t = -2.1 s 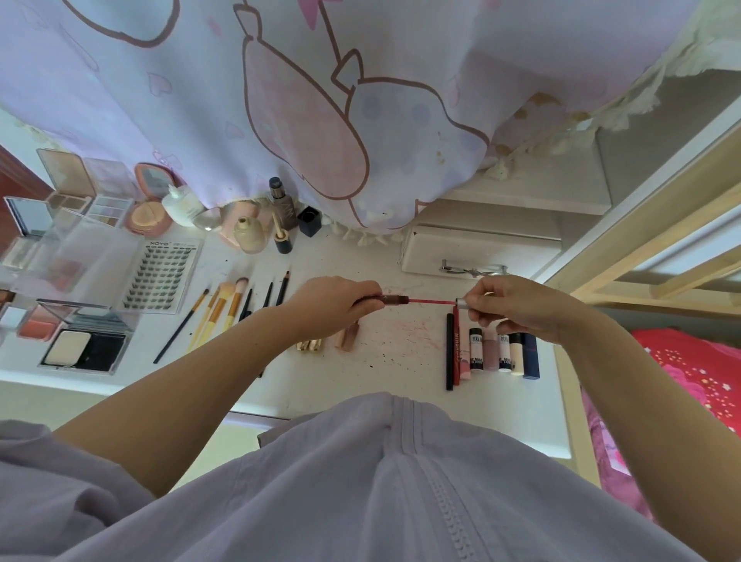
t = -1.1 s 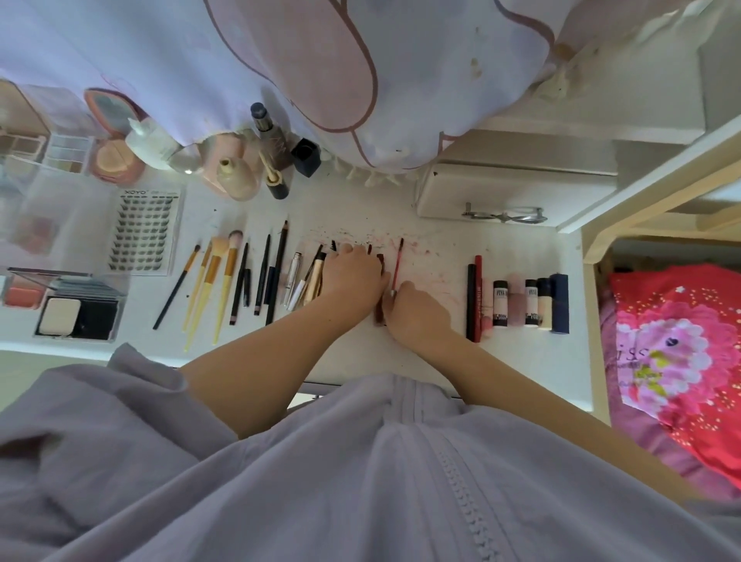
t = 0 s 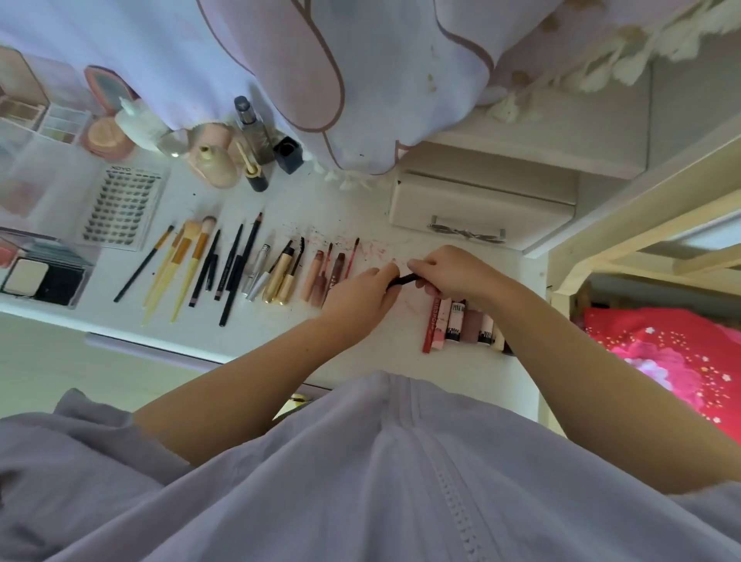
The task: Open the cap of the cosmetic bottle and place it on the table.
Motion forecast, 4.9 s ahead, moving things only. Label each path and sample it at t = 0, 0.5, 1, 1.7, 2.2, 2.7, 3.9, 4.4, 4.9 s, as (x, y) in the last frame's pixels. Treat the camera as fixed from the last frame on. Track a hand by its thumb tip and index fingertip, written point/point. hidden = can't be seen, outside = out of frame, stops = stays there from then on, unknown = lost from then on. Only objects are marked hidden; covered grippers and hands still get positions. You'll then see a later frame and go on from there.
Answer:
black eyeliner pen: (399, 282) (368, 278) (285, 262) (352, 292) stops
black eyeliner cap: (417, 277) (388, 273) (428, 272) (377, 289) (370, 290) (361, 291) stops
red liner pen: (431, 326) (431, 326) (431, 326) (431, 326) (422, 310) (432, 312) (422, 331) (386, 305) (358, 297)
red liner cap: (437, 304) (437, 304) (437, 304) (437, 304) (437, 295) (437, 288) (438, 308) (431, 305) (375, 299)
left hand: (397, 280)/(389, 275) (373, 271)/(373, 290) (302, 253)/(296, 269) (357, 281)/(347, 296) (389, 268)/(382, 270) (425, 288)/(409, 287) (430, 301)/(426, 306) (405, 261)/(390, 273) (386, 259)/(365, 256)
right hand: (409, 258)/(418, 287) (397, 252)/(401, 269) (446, 253)/(435, 284) (383, 282)/(389, 302) (435, 253)/(443, 272) (437, 259)/(448, 275) (433, 298)/(430, 322) (426, 300)/(425, 308) (383, 283)/(392, 299)

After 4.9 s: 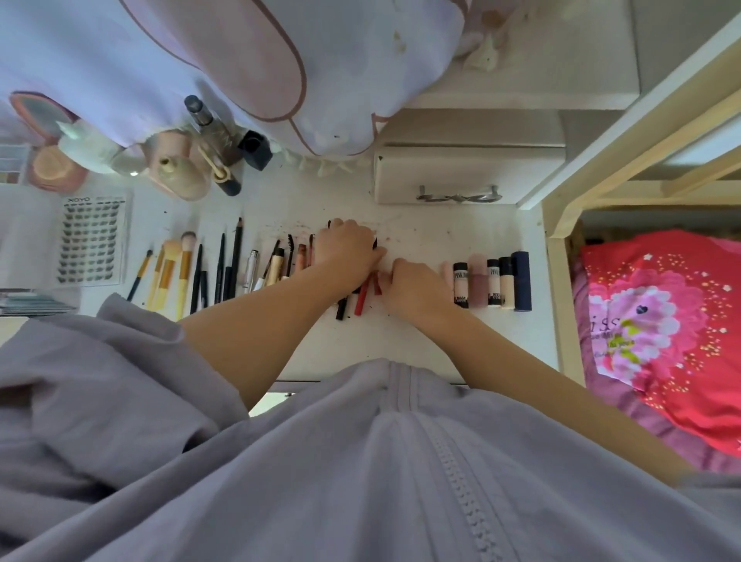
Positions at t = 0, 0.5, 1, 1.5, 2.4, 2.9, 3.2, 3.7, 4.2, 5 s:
red liner pen: (365, 287) (374, 273) stops
slim pink lipstick: (447, 277) (450, 286) (419, 269) (418, 294) (403, 227) (409, 234) stops
peach-pink lipstick cap: hidden hidden (428, 266) (432, 290) (422, 232) stops
white and black lip tint bottle: (461, 290) (461, 290) (461, 290) (461, 290) (461, 290) (426, 291) (420, 284) (428, 280) (420, 280) (423, 271)
black and white applicator cap: (460, 269) hidden hidden hidden hidden (430, 273) (431, 276) (442, 278) (447, 282) (456, 274)
left hand: (380, 240)/(358, 241) (442, 279)/(425, 276) (421, 267)/(405, 269) (421, 288)/(408, 289) (406, 235)/(402, 222) (434, 292)/(416, 291) (421, 284)/(410, 290) (429, 263)/(416, 285) (432, 267)/(422, 279) (437, 260)/(423, 270)
right hand: (383, 266)/(394, 280) (446, 255)/(453, 265) (412, 256)/(418, 280) (426, 276)/(428, 297) (422, 235)/(420, 228) (421, 264)/(436, 259) (425, 259)/(433, 281) (431, 241)/(431, 278) (443, 251)/(444, 283) (443, 246)/(442, 259)

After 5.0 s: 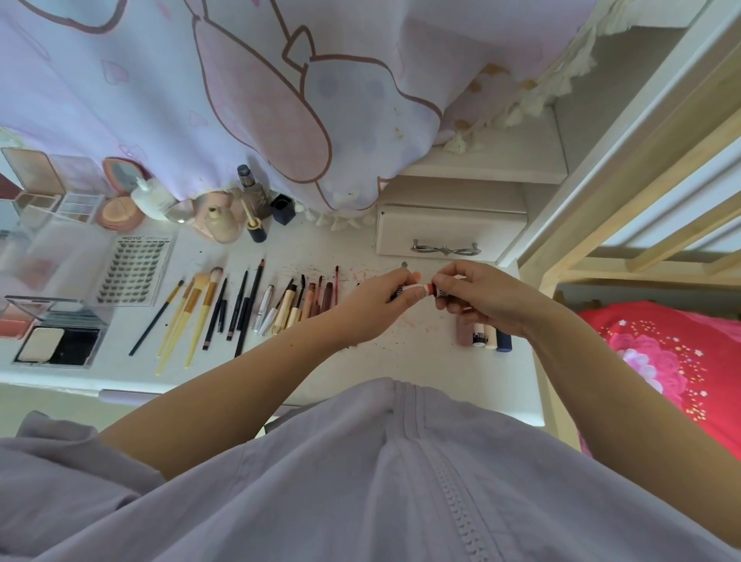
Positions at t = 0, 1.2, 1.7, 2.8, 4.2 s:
white and black lip tint bottle: (412, 291) (390, 299) stops
black and white applicator cap: (438, 290) (410, 303) stops
mauve lip gloss bottle: (464, 331) (464, 331) (464, 331) (434, 320) (412, 335)
mauve applicator cap: hidden (463, 308) (463, 308) (452, 313) (430, 337)
left hand: (424, 286)/(413, 295) (391, 300)/(386, 289) (405, 316)/(398, 314) (425, 317)/(427, 330) (399, 329)/(410, 334)
right hand: (429, 274)/(429, 288) (409, 309)/(410, 293) (475, 287)/(462, 286) (443, 280)/(447, 322) (429, 311)/(413, 335)

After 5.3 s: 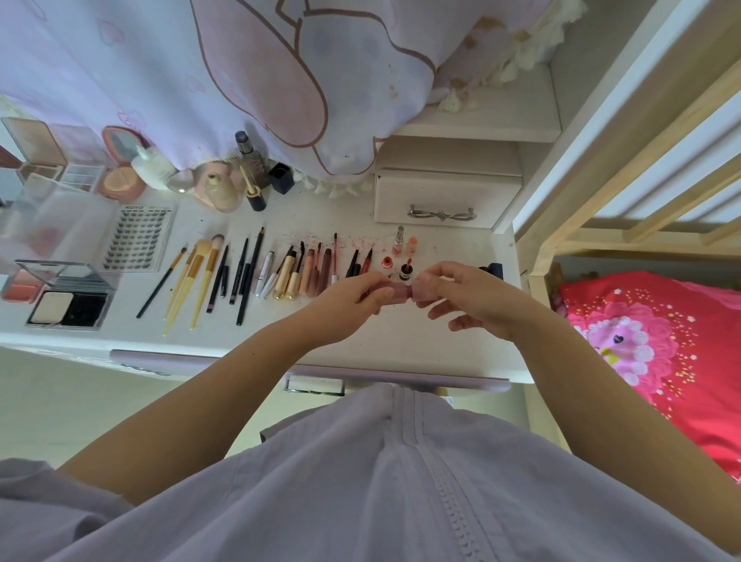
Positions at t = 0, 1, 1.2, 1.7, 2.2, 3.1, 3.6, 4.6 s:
mauve lip gloss bottle: (398, 292) (362, 268) (375, 277) (382, 294) stops
mauve applicator cap: (421, 291) (456, 282) (436, 298) (398, 295) stops
white and black lip tint bottle: (473, 292) (473, 292) (473, 292) (473, 292) (473, 291) (464, 254) (448, 268) (448, 282)
black and white applicator cap: hidden hidden (470, 272) (470, 272) (472, 272) (478, 257) (464, 265) (465, 278)
left hand: (389, 287)/(400, 287) (365, 271)/(370, 273) (383, 287)/(381, 282) (383, 300)/(376, 286) (466, 282)/(465, 274) (471, 258)/(460, 262) (460, 269)/(445, 279) (459, 283)/(446, 287)
right hand: (416, 272)/(413, 283) (453, 286)/(446, 283) (424, 299)/(429, 294) (398, 302)/(400, 292) (483, 256)/(470, 258) (459, 237)/(484, 260) (461, 252)/(470, 269) (466, 267)/(464, 283)

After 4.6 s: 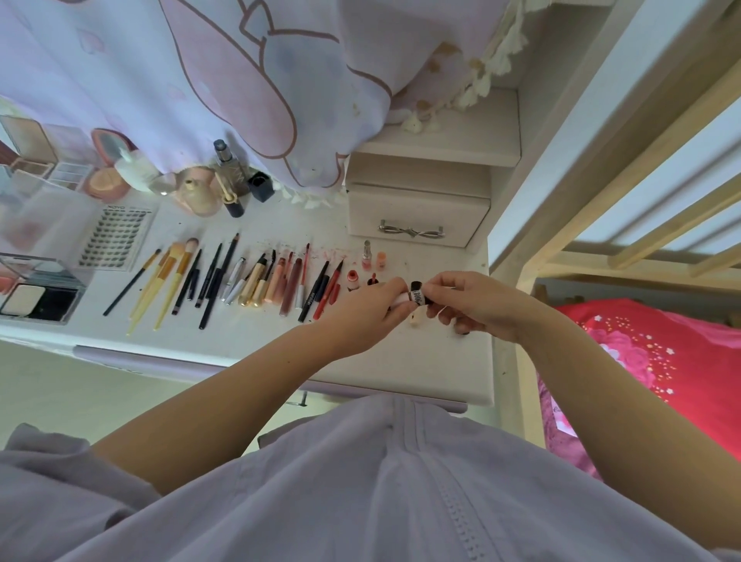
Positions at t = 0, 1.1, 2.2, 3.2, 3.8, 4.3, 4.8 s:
black and white applicator cap: (373, 280) (373, 280) (373, 280) (373, 280) (400, 278) hidden hidden
white and black lip tint bottle: (403, 299) (409, 307) (419, 266) stops
black and white applicator cap: (419, 297) (429, 308) (443, 267) stops
beige lip gloss tube: (416, 317) hidden hidden (402, 317) (399, 337) (394, 347) (393, 350)
left hand: (412, 301)/(401, 304) (419, 310)/(405, 314) (417, 269)/(411, 264) (395, 327)/(388, 321) (391, 344)/(385, 339) (382, 351)/(377, 344) (382, 353)/(376, 345)
right hand: (418, 286)/(417, 301) (426, 301)/(425, 310) (440, 270)/(442, 261) (402, 294)/(408, 297) (409, 292)/(420, 283) (407, 287)/(401, 281) (415, 297)/(416, 288)

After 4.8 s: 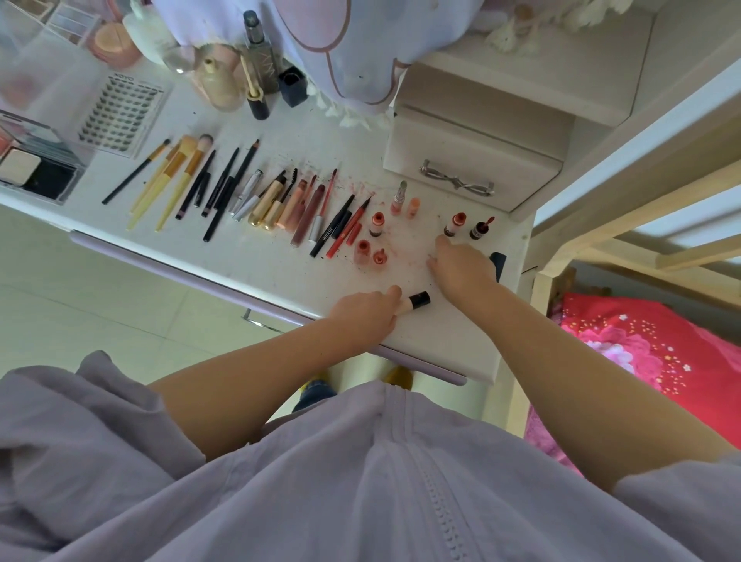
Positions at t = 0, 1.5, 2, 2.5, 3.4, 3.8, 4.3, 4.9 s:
beige lip gloss tube: (403, 307) (409, 293) (442, 272) (438, 289) (438, 257) (439, 245) stops
black applicator cap: (419, 300) (427, 289) (463, 272) (459, 292) (501, 270) (462, 252) stops
navy rectangular lipstick tube: (497, 265) (497, 265) (497, 265) (497, 265) (497, 265) (500, 271) (503, 277) (499, 293)
left hand: (391, 309)/(386, 299) (399, 296)/(390, 288) (447, 273)/(431, 278) (441, 291)/(429, 293) (443, 257)/(433, 262) (438, 250)/(445, 250) (440, 283)/(432, 283) (479, 291)/(463, 300)
right hand: (440, 257)/(443, 247) (421, 266)/(431, 298) (462, 255)/(457, 270) (457, 286)/(455, 296) (492, 270)/(486, 267) (458, 255)/(461, 245) (491, 249)/(507, 249) (484, 260)/(487, 280)

